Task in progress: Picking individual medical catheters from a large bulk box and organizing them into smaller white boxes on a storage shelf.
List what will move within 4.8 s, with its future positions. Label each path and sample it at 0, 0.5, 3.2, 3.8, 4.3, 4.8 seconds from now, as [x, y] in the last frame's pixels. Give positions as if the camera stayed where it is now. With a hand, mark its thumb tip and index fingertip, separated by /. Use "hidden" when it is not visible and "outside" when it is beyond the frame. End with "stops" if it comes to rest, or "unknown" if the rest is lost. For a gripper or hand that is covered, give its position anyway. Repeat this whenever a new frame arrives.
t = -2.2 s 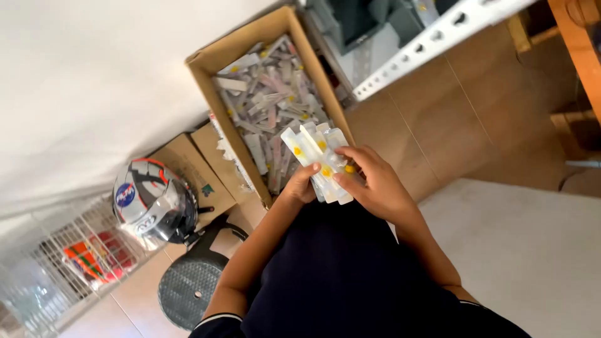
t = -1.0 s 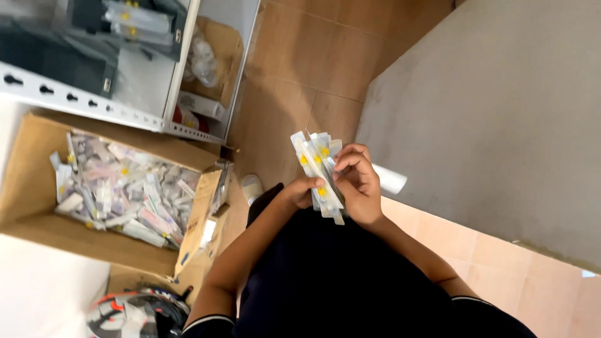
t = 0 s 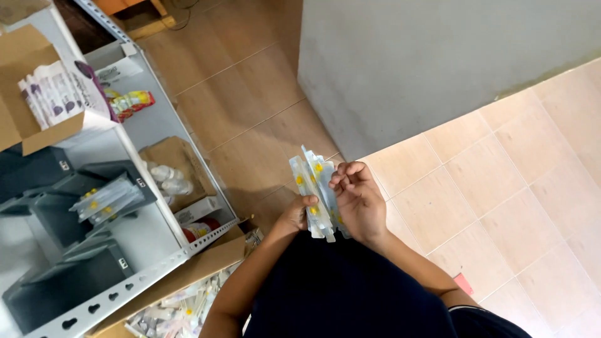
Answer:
bundle of yellow-capped catheter packets: [317, 192] [352, 186] [465, 144] [383, 165] [268, 204] [218, 163]
pink and white Tro-Venocath box: hidden hidden outside outside [193, 54] [137, 97]
left hand: [314, 199]/[328, 185] [349, 186]/[367, 163] [459, 142]/[482, 139] [372, 166]/[401, 140] [253, 215]/[270, 167] [204, 174]/[208, 131]
right hand: [349, 186]/[350, 174] [400, 165]/[395, 166] outside outside [274, 76]/[290, 55] [186, 79]/[178, 60]

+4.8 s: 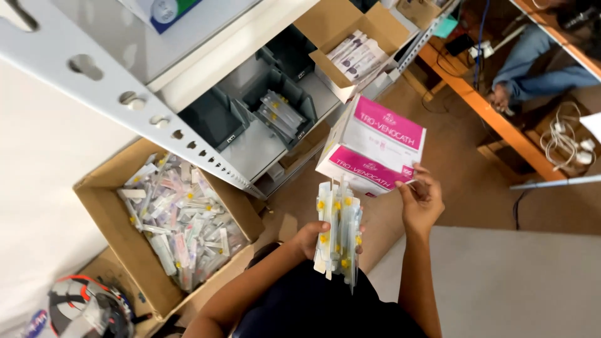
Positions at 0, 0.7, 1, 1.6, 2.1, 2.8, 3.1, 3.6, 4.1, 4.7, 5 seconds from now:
bundle of yellow-capped catheter packets: [337, 231] [381, 203] [371, 194] [336, 179] [341, 164] [364, 155] [351, 160] [345, 168] [347, 165] [343, 166] [341, 168]
pink and white Tro-Venocath box: [374, 146] [318, 142] [304, 120] [277, 99] [291, 105] [287, 104] [291, 102] [286, 112] stops
left hand: [327, 226]/[362, 211] [372, 204]/[390, 178] [361, 194]/[376, 165] [325, 178]/[344, 150] [328, 163]/[342, 135] [357, 159]/[360, 127] [343, 166]/[348, 133] [336, 172]/[344, 138] [339, 168]/[349, 136] [336, 170]/[344, 137] [333, 173]/[341, 139]
right hand: [401, 182]/[417, 176] [351, 135]/[354, 128] [337, 104]/[339, 93] [309, 83]/[311, 72] [322, 104]/[324, 96] [306, 104]/[287, 93] [296, 84]/[282, 80] [261, 82]/[253, 69] [293, 98]/[279, 62] [314, 68]/[313, 48] [310, 80]/[303, 68]

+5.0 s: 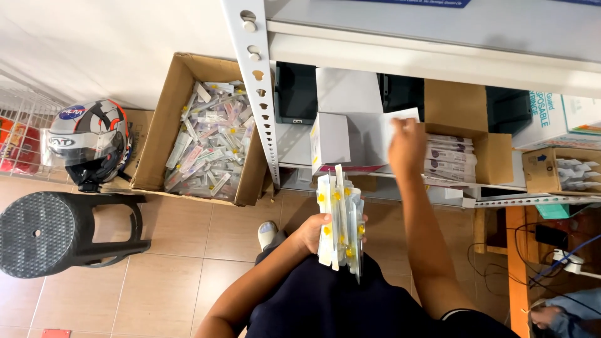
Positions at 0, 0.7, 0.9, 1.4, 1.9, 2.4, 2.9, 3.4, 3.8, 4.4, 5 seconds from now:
bundle of yellow-capped catheter packets: [340, 222] [321, 218] [316, 213] [309, 205] [307, 199] [323, 211] [320, 214] [317, 214] [318, 215] [301, 200] [292, 208]
pink and white Tro-Venocath box: [352, 141] [340, 141] [338, 140] [329, 130] stops
single catheter packet: hidden hidden hidden hidden [332, 208] [377, 171] hidden hidden hidden hidden hidden
single catheter packet: hidden hidden hidden hidden hidden hidden hidden hidden hidden [348, 215] [323, 148]
left hand: [330, 217]/[363, 202] [308, 212]/[341, 206] [302, 207]/[335, 202] [299, 203]/[331, 193] [298, 194]/[323, 191] [312, 206]/[341, 198] [309, 215]/[338, 196] [306, 215]/[333, 194] [309, 216]/[335, 196] [298, 207]/[318, 182] [287, 214]/[305, 187]
right hand: [389, 139]/[392, 126] [299, 158]/[299, 149] [301, 162]/[301, 152] [337, 232]/[339, 213] [337, 222]/[338, 217] [377, 179]/[381, 180] [325, 150]/[325, 143] [332, 144]/[320, 140] [334, 155]/[339, 157] [347, 229]/[342, 222] [318, 142]/[319, 144]

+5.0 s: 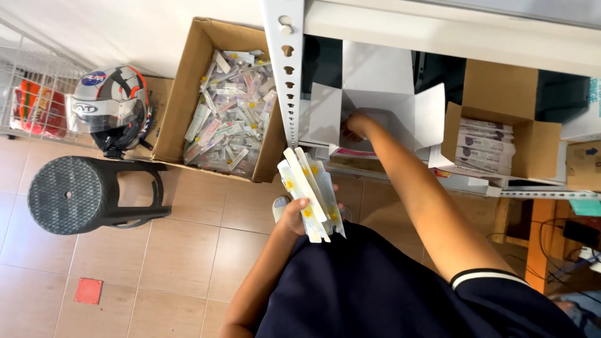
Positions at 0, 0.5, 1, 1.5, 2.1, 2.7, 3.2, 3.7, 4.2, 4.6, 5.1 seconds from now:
single catheter packet: [346, 131] [339, 131] [335, 126] [341, 125] hidden hidden [326, 133] stops
single catheter packet: hidden hidden hidden hidden hidden hidden hidden [330, 171] [365, 143] [340, 125] [340, 131]
left hand: [305, 202]/[326, 173] [309, 201]/[331, 177] [307, 201]/[331, 179] [312, 201]/[337, 180] [308, 200]/[333, 176] [310, 202]/[334, 175] [312, 192]/[329, 171] [325, 193]/[337, 175] [316, 193]/[330, 169] [310, 199]/[325, 171] [306, 199]/[323, 170]
right hand: [341, 123]/[341, 124] [328, 121]/[332, 122] [324, 116]/[330, 120] [334, 120]/[336, 119] [345, 143]/[352, 142] [348, 140]/[329, 128] [338, 132]/[338, 130] [332, 178]/[339, 179] [366, 143]/[370, 149] [340, 132]/[348, 130] [346, 138]/[338, 133]

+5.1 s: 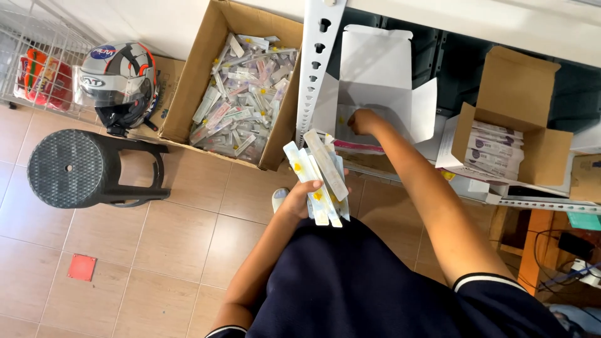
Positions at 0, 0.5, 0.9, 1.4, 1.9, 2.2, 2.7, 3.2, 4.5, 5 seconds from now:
bundle of yellow-capped catheter packets: [317, 180] [321, 178] [325, 181] [342, 191] [329, 192] [324, 183] [327, 177] [325, 173] [311, 181] [309, 191]
single catheter packet: [326, 164] [332, 164] [346, 158] [375, 119] [359, 122] [362, 124] [354, 125] stops
single catheter packet: hidden hidden hidden hidden hidden hidden hidden [353, 175] [367, 119] [361, 126]
left hand: [318, 184]/[335, 158] [324, 182]/[340, 159] [336, 182]/[346, 167] [336, 188]/[363, 177] [321, 188]/[347, 170] [316, 177]/[340, 161] [326, 173]/[344, 157] [326, 168]/[342, 159] [313, 181]/[329, 164] [313, 194]/[331, 175]
right hand: [355, 131]/[348, 126] [345, 120]/[347, 124] [346, 152]/[350, 149] [379, 109]/[377, 109] [364, 111]/[364, 111] [368, 114]/[370, 111] [362, 118]/[358, 112] [352, 163]/[352, 144] [375, 125]/[379, 119] [366, 131]/[361, 122]

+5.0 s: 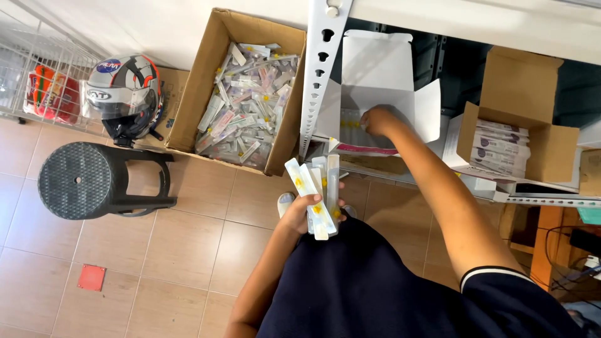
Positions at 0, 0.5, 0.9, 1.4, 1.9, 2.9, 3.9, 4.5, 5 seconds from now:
bundle of yellow-capped catheter packets: [315, 195] [324, 194] [326, 181] [345, 162] [340, 156] [327, 174] [341, 162] [335, 167] [336, 171]
single catheter packet: [333, 186] [342, 185] [345, 170] [376, 153] [386, 151] [370, 125] hidden hidden hidden
single catheter packet: hidden hidden hidden hidden [354, 148] [341, 164] [367, 153] [372, 113] [374, 128]
left hand: [319, 198]/[335, 179] [328, 194]/[344, 179] [332, 180]/[348, 165] [357, 159]/[365, 145] [351, 154]/[351, 142] [338, 172]/[340, 161] [358, 161]/[358, 144] [352, 167]/[351, 145] [351, 167]/[351, 154]
right hand: [368, 133]/[363, 124] [366, 135]/[360, 118] [366, 123]/[364, 112] [377, 149]/[384, 126] [388, 137]/[386, 126] [380, 126]/[368, 115] [364, 137]/[364, 129] [379, 110]/[380, 106] [367, 116]/[380, 112]

